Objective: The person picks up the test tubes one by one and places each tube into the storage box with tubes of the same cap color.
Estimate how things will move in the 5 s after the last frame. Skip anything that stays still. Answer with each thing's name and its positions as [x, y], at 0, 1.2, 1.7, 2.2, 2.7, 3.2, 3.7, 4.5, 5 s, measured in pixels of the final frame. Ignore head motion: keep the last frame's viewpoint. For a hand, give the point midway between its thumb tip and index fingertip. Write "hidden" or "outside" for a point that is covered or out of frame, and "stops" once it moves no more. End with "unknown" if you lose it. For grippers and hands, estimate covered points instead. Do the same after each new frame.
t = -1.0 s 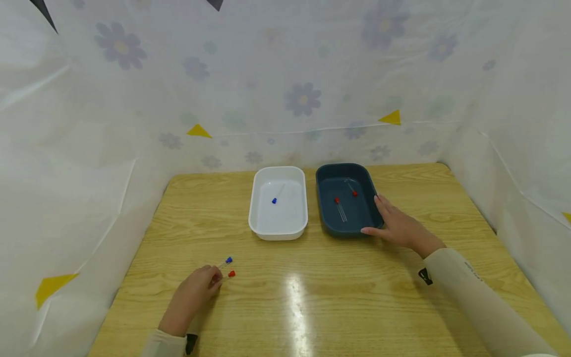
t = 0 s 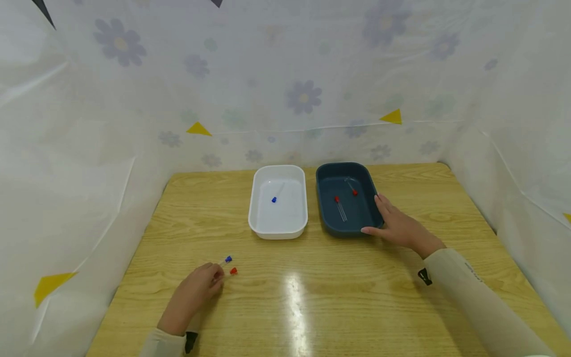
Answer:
clear test tube with red cap: [225, 276] [270, 265] [297, 257] [315, 248] [328, 235] [337, 218] [347, 202] [354, 198] [356, 200]
left hand: [226, 280] [271, 266] [299, 259] [317, 251] [331, 237] [341, 219] [352, 205] [359, 197] [362, 200]

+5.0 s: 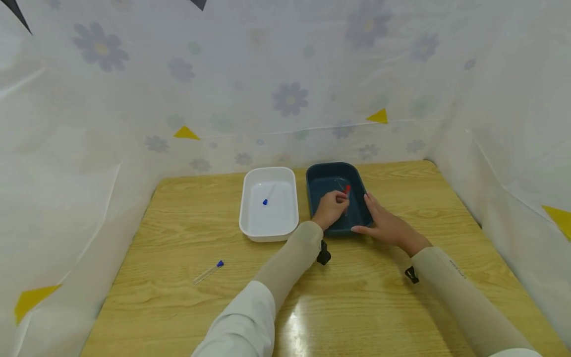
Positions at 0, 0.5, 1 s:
clear test tube with red cap: [346, 199] [350, 205] [353, 214]
left hand: [351, 199] [355, 206] [357, 214]

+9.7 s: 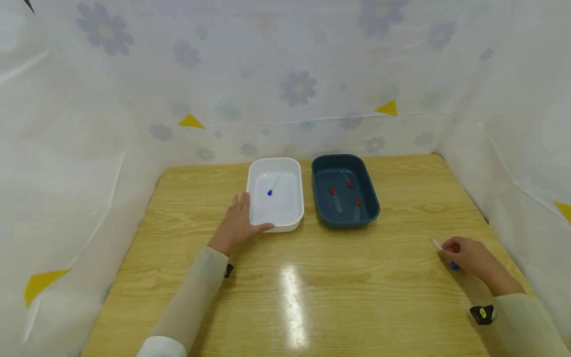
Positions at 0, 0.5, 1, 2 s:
clear test tube with blue cap: [444, 254] [441, 250] [431, 230] [351, 196]
right hand: [443, 253] [440, 247] [428, 224] [352, 198]

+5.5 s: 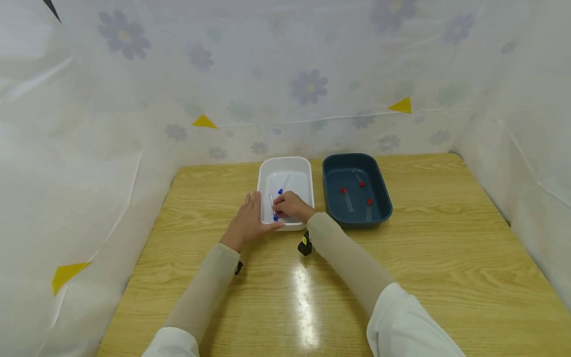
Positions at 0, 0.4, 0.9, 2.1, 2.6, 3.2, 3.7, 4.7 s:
right hand: [275, 206] [274, 208] [272, 209] [271, 210] [272, 209] [275, 191] [290, 198] [306, 206]

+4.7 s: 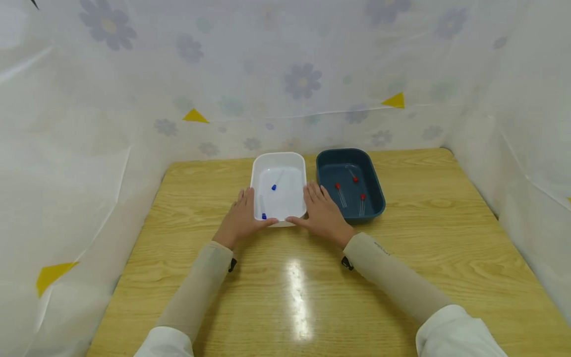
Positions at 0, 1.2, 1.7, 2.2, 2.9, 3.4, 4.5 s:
clear test tube with blue cap: hidden hidden hidden [221, 252] [221, 252] [225, 260] [228, 268]

